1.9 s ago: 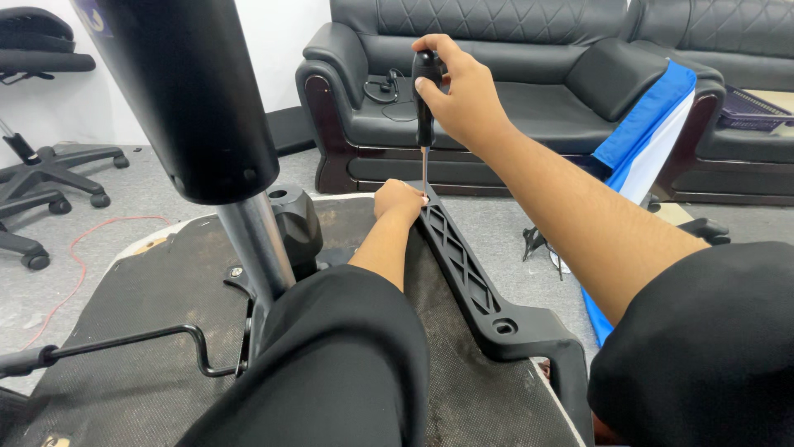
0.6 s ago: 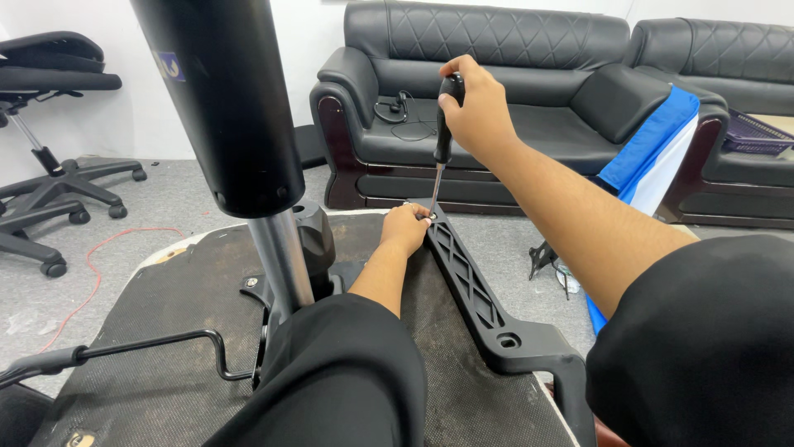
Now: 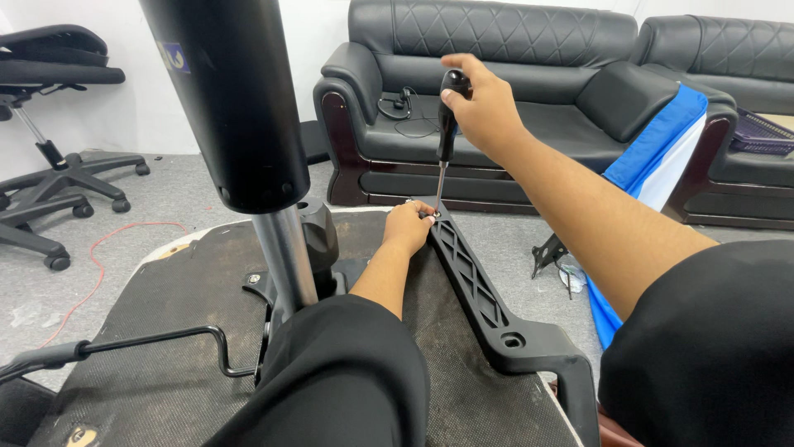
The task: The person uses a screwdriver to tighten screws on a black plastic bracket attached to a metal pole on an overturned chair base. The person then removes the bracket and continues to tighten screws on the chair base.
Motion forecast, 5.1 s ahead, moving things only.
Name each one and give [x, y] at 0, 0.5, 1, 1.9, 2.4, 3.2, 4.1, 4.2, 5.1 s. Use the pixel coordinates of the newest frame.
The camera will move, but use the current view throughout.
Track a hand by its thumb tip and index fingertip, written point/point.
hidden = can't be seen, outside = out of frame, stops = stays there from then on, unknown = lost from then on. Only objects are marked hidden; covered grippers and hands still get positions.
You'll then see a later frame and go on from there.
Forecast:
right hand: [444, 95]/[443, 66] [439, 95]/[445, 69] [438, 95]/[440, 69] [445, 96]/[449, 69] [444, 98]/[442, 68] [452, 92]/[452, 56] [449, 103]/[447, 59] [445, 104]/[441, 62] [460, 91]/[465, 62]

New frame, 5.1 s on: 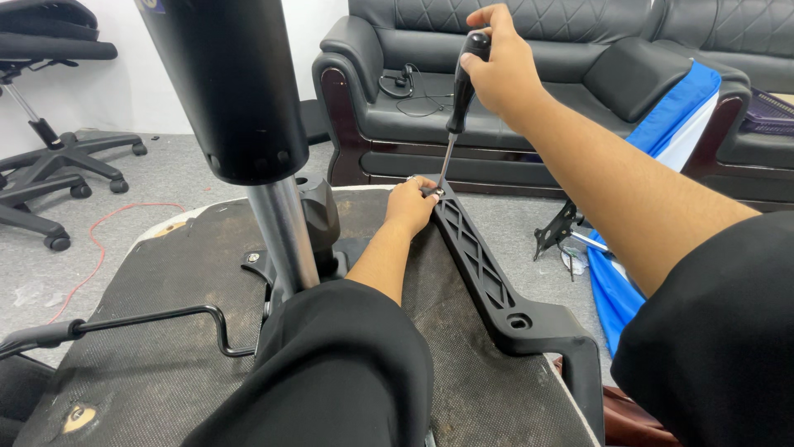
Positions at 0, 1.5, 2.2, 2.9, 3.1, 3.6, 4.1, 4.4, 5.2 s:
black-handled screwdriver: [459, 113] [453, 115] [453, 113] [455, 117] [453, 116] [444, 126] [448, 134] [451, 129] [459, 125]
right hand: [466, 63]/[473, 31] [451, 75]/[458, 34] [459, 66]/[456, 27] [450, 62]/[455, 36] [456, 59]/[456, 31] [443, 79]/[443, 47] [446, 87]/[454, 59] [456, 77]/[451, 47] [458, 77]/[467, 51]

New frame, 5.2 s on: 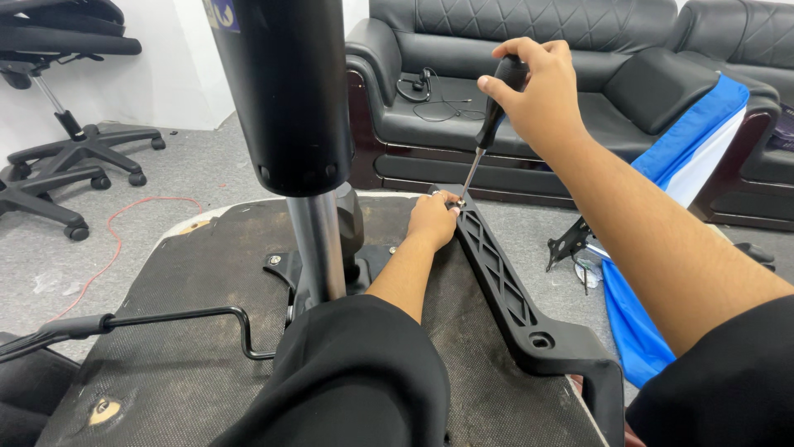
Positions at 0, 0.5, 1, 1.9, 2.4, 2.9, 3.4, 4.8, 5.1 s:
black-handled screwdriver: [488, 133] [478, 130] [478, 129] [483, 129] [516, 122] [537, 225] hidden hidden hidden
right hand: [489, 85]/[501, 58] [477, 88]/[484, 46] [472, 89]/[482, 46] [498, 78]/[494, 46] [523, 63]/[533, 29] [487, 191]/[489, 185] [465, 208]/[474, 204] [468, 202]/[466, 195] [466, 203]/[474, 199]

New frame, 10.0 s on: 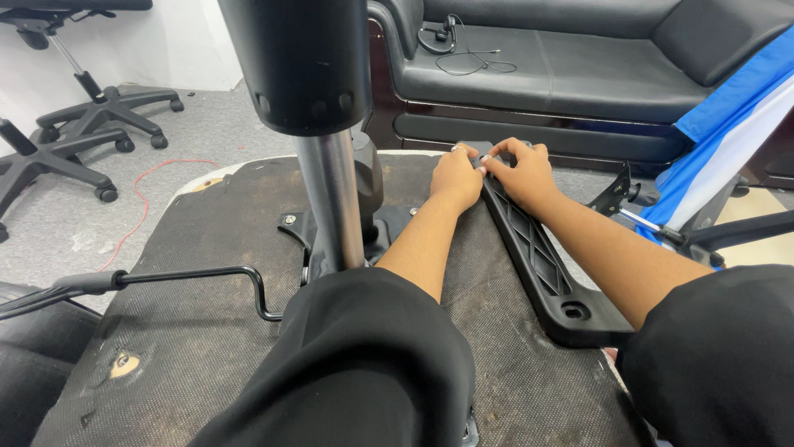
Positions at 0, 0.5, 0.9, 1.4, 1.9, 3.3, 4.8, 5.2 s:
black-handled screwdriver: hidden hidden hidden hidden hidden [555, 229] outside outside
silver screw: [484, 160] [486, 159] [486, 159] [486, 158] [483, 159] [503, 164] outside outside
left hand: [484, 171]/[471, 155] [482, 169]/[471, 155] [483, 169]/[471, 154] [483, 171]/[471, 155] [483, 171]/[471, 156] [496, 157]/[504, 150] outside outside
right hand: [487, 165]/[494, 158] [487, 165]/[492, 160] [486, 163]/[493, 161] [493, 160]/[489, 152] [488, 163]/[492, 153] [501, 158]/[499, 170] outside outside

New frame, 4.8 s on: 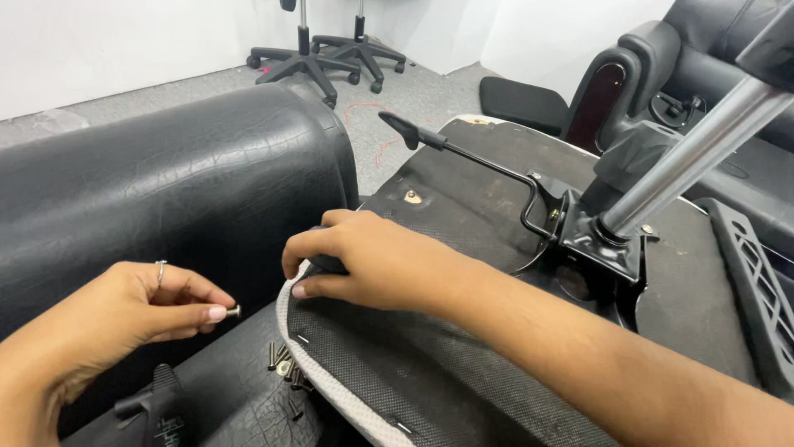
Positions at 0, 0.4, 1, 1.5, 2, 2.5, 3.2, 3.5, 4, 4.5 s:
black-handled screwdriver: [328, 263] [301, 278] [375, 258] [774, 364] [778, 365] [670, 318] [677, 340] [689, 333] [613, 306] [413, 179]
black plastic lattice armrest bracket: [757, 283] [757, 283] [757, 283] [757, 283] [757, 283] [757, 283] [777, 312] [771, 303] outside [719, 166]
silver screw: [231, 312] [263, 356] [242, 374] hidden hidden hidden hidden hidden hidden hidden
left hand: [217, 312]/[221, 311] [263, 352]/[261, 346] [264, 250]/[267, 241] [590, 258]/[590, 251] [756, 320]/[728, 302] [710, 289]/[699, 294] [718, 313]/[702, 320] [742, 318]/[723, 316] [632, 336]/[636, 319] [426, 199]/[430, 190]
right hand: [298, 300]/[294, 281] [271, 319]/[258, 295] [349, 292]/[341, 265] [647, 267]/[651, 251] [739, 253]/[735, 241] [768, 270]/outside [744, 363]/[761, 368] [741, 345]/[782, 360] [765, 272]/[792, 260] [712, 227]/[743, 179]

